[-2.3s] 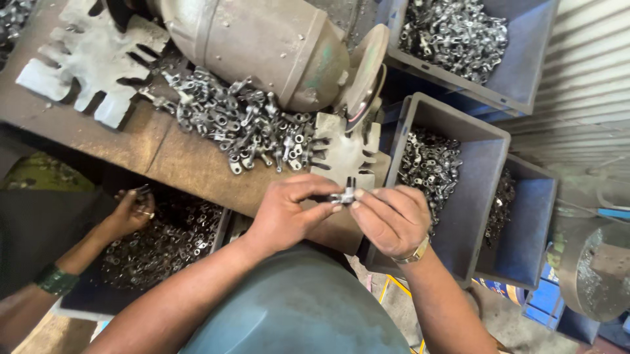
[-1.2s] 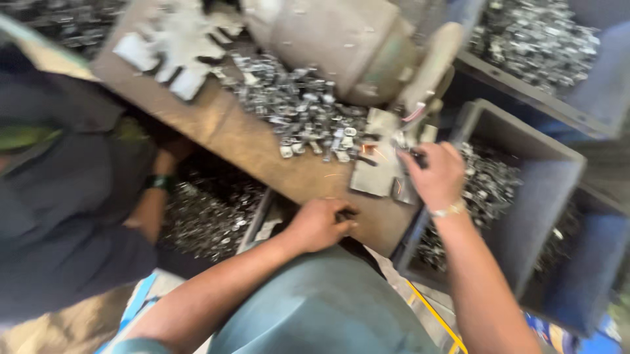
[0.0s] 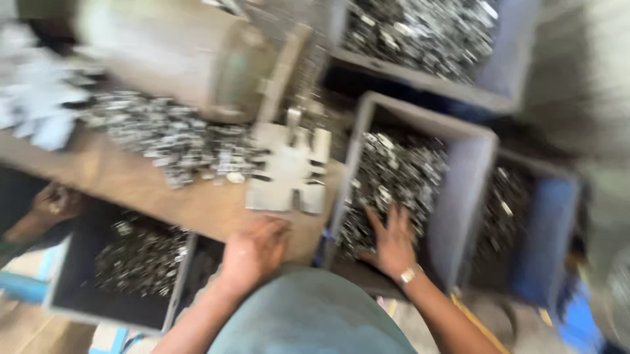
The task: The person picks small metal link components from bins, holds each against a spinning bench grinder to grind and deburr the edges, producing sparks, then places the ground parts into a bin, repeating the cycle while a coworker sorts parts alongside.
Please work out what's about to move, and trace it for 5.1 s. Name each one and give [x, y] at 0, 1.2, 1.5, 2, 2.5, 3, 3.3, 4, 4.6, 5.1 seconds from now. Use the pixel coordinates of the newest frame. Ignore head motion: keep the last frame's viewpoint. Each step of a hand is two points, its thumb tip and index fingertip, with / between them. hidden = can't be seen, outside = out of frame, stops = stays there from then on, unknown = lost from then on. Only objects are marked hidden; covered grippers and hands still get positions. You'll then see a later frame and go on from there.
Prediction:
small metal rocker link: hidden hidden [399, 232] [343, 205] [274, 171] [285, 155] [279, 151] [227, 196] [280, 163] [285, 155]
small metal rocker link: hidden hidden [95, 140] hidden hidden hidden hidden hidden [200, 198] [200, 198]
left hand: [285, 236]/[286, 225] [121, 144]/[103, 123] [102, 138]/[86, 123] [168, 184]/[175, 180] [246, 205]/[249, 177] [240, 237]/[243, 220] [231, 219]/[232, 205] [231, 206]/[237, 185] [243, 221]/[247, 205] [240, 231]/[244, 214]
right hand: [359, 256]/[371, 206] [351, 238]/[366, 194] [374, 230]/[403, 208] [208, 193]/[203, 168] [272, 180]/[281, 167] [278, 159]/[294, 161] [270, 160]/[287, 158] [242, 221]/[246, 194] [269, 166]/[286, 162] [274, 156]/[293, 160]

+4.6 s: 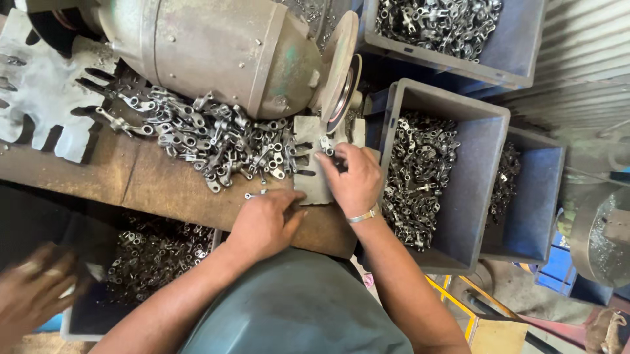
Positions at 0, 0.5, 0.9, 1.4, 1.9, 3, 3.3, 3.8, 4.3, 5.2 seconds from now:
small metal rocker link: [331, 151] [334, 144] [334, 141] [323, 192] [330, 163] [308, 212] [304, 222] [297, 238] [300, 219] [320, 162]
left hand: [301, 213]/[300, 197] [297, 223]/[298, 206] [302, 199]/[299, 182] [309, 208]/[307, 179] [306, 195]/[306, 181] [297, 197]/[294, 192] [293, 245]/[300, 227] [290, 245]/[295, 236] [294, 228]/[299, 213] [285, 197]/[286, 178]
right hand: [319, 156]/[338, 151] [323, 145]/[343, 148] [325, 147]/[347, 146] [324, 199]/[336, 204] [320, 167]/[338, 167] [311, 204]/[305, 196] [308, 218]/[302, 204] [295, 256]/[302, 235] [303, 227]/[312, 213] [316, 175]/[335, 175]

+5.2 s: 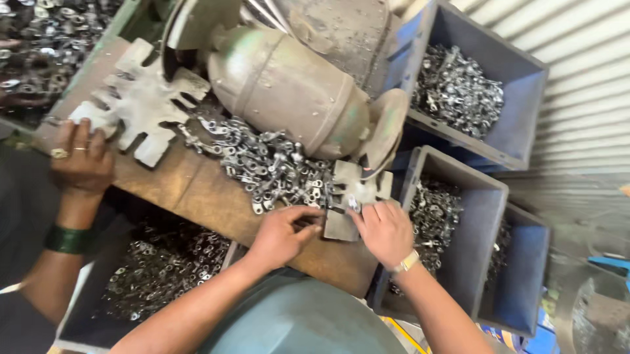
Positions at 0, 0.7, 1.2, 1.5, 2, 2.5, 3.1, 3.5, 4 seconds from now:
small metal rocker link: [353, 205] [381, 191] [423, 190] hidden hidden hidden hidden hidden hidden
small metal rocker link: hidden [302, 226] [329, 230] [346, 233] [364, 203] [381, 199] [362, 194] [361, 185] [318, 232]
left hand: [319, 230]/[321, 214] [298, 231]/[299, 219] [307, 236]/[311, 228] [334, 227]/[339, 212] [336, 234]/[336, 220] [323, 260]/[326, 247] [322, 264]/[325, 252] [320, 264]/[322, 250] [313, 226]/[318, 220]
right hand: [349, 215]/[365, 217] [369, 199]/[387, 209] [427, 192]/[425, 178] [339, 251]/[356, 227] [354, 208]/[368, 197] [365, 195]/[384, 199] [351, 197]/[367, 199] [353, 191]/[371, 193] [323, 237]/[333, 228]

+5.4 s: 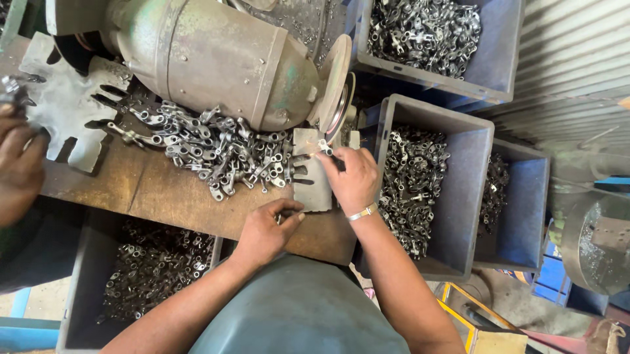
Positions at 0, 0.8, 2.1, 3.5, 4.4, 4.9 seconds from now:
small metal rocker link: [329, 151] [285, 204] [329, 182] [308, 218] [333, 160] hidden
handful of metal links: [283, 216] [264, 203] hidden [280, 214] [280, 217] [261, 245]
left hand: [300, 216]/[298, 208] [279, 200]/[280, 190] [309, 193]/[312, 194] [302, 211]/[298, 198] [297, 213]/[298, 207] [264, 214]/[268, 214]
right hand: [319, 156]/[337, 156] [289, 213]/[293, 200] [319, 185]/[331, 175] [314, 230]/[314, 226] [325, 166]/[343, 168] [280, 184]/[289, 167]

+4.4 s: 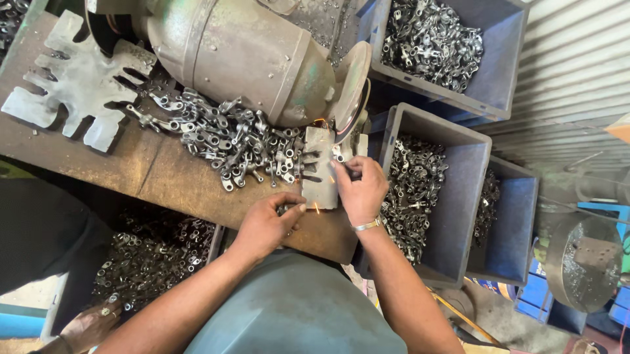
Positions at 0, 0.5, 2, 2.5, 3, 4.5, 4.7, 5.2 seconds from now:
handful of metal links: [285, 211] [265, 237] [297, 206] [291, 219] [273, 227] [272, 223] [280, 213] [289, 214]
small metal rocker link: hidden [303, 178] [323, 206] [335, 157] [336, 152] hidden hidden hidden
small metal rocker link: hidden hidden hidden hidden hidden [301, 201] [311, 198] [335, 154]
left hand: [303, 208]/[304, 203] [270, 207]/[274, 208] [315, 193]/[313, 196] [308, 208]/[307, 205] [291, 217]/[291, 215] [283, 201]/[291, 195] [301, 195]/[303, 192] [307, 207]/[308, 205]
right hand: [332, 165]/[350, 168] [289, 178]/[300, 162] [317, 214]/[327, 195] [326, 162]/[342, 154] [326, 156]/[344, 151] [302, 204]/[316, 176] [308, 214]/[321, 191] [329, 161]/[345, 160]

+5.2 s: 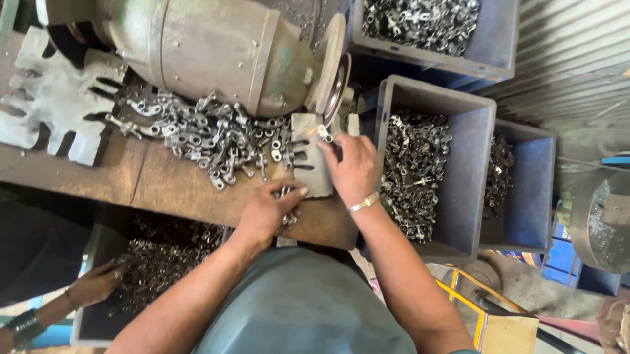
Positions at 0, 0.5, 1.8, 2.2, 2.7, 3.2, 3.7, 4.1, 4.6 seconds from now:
handful of metal links: [286, 204] [272, 213] [246, 218] [257, 208] [292, 194] [288, 214] [282, 217] [289, 207] [275, 209]
small metal rocker link: hidden hidden [262, 136] [286, 191] [317, 166] [329, 136] [334, 146] [318, 199] [294, 201]
left hand: [304, 194]/[305, 192] [282, 195]/[283, 198] [247, 212]/[251, 197] [264, 196]/[270, 181] [299, 170]/[304, 167] [297, 193]/[300, 192] [296, 202]/[291, 202] [311, 203]/[312, 186] [288, 193]/[288, 191]
right hand: [321, 145]/[337, 142] [322, 145]/[338, 143] [252, 142]/[261, 121] [290, 181]/[278, 157] [313, 175]/[326, 164] [322, 141]/[341, 138] [322, 150]/[342, 148] [319, 208]/[327, 208] [303, 216]/[298, 208]

